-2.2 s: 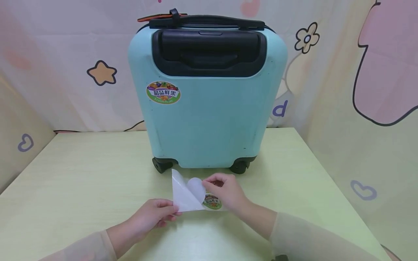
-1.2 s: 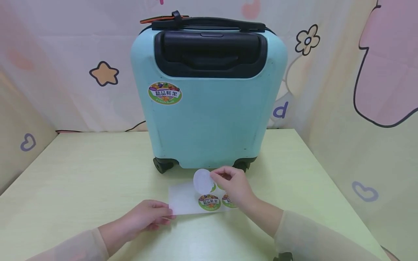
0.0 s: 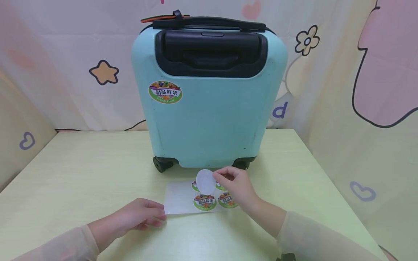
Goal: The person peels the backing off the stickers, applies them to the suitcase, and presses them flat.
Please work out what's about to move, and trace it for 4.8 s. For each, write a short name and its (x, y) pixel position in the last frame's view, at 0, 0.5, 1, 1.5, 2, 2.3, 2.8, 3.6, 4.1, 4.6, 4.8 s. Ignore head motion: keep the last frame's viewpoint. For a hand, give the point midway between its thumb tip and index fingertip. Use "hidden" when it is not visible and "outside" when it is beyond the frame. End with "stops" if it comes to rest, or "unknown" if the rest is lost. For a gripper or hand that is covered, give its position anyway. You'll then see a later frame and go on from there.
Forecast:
oval fruit sticker: (206, 181) (206, 182) (208, 182) (207, 182) (206, 183) (204, 184) (203, 186) (203, 185) (203, 181) (202, 173) (203, 174)
left hand: (170, 207) (169, 203) (173, 193) (181, 190) (190, 187) (195, 185) (200, 184) (201, 182) (200, 183) (197, 179) (197, 179)
right hand: (215, 174) (215, 174) (216, 174) (216, 175) (214, 176) (212, 176) (209, 180) (207, 186) (204, 188) (217, 165) (216, 167)

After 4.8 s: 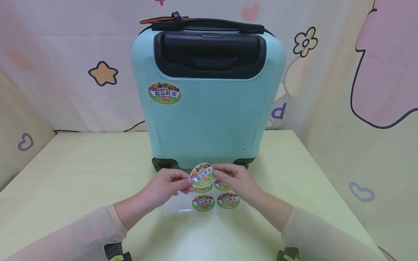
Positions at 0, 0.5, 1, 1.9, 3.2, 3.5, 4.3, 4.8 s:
oval fruit sticker: (202, 175) (203, 173) (205, 164) (208, 132) (204, 107) (203, 101) (200, 99) (200, 98)
left hand: (196, 180) (195, 178) (190, 167) (174, 124) (181, 65) (183, 67) (193, 86) unknown
right hand: (215, 168) (218, 168) (220, 162) (225, 134) (223, 111) (220, 105) (217, 103) (217, 103)

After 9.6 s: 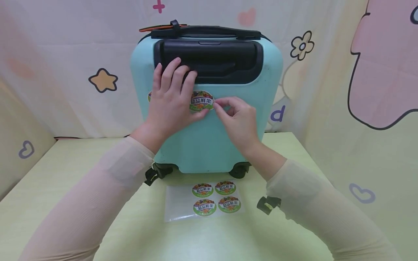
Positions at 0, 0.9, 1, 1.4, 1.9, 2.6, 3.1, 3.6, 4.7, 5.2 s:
left hand: (204, 94) (200, 86) (200, 85) (206, 94) (204, 88) (197, 82) (197, 82) (197, 81) (198, 94) (193, 151)
right hand: (216, 106) (215, 107) (216, 107) (215, 107) (220, 109) (200, 128) (213, 121) (190, 122) (211, 145) (216, 174)

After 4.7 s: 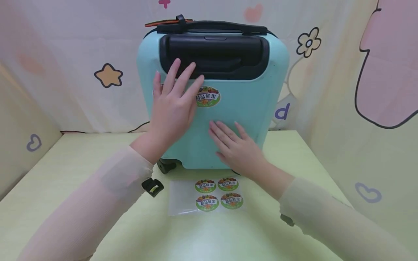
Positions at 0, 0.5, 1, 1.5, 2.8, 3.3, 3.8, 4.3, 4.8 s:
white sticker backing sheet: (204, 196) (204, 196) (204, 196) (204, 196) (204, 194) (204, 192) (201, 188) stops
oval fruit sticker: (207, 203) (207, 203) (207, 203) (207, 203) (206, 202) (206, 197) (205, 191) stops
left hand: (202, 90) (197, 147) (195, 165) (198, 182) (206, 204) (208, 205) (205, 199) (204, 194) (207, 194)
right hand: (215, 141) (219, 171) (217, 180) (216, 190) (210, 198) (210, 194) (211, 189) (208, 190) (206, 192)

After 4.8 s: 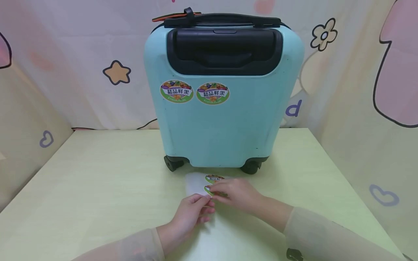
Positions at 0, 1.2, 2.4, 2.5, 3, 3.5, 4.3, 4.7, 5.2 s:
oval fruit sticker: (213, 191) (213, 192) (220, 181) (222, 179) (223, 179) (223, 179) (217, 181) (217, 171) (218, 167)
left hand: (215, 193) (214, 196) (211, 200) (211, 201) (211, 203) (207, 195) (215, 177) (212, 173) (212, 171)
right hand: (214, 191) (217, 190) (227, 174) (228, 172) (229, 172) (230, 172) (224, 178) (225, 171) (231, 163)

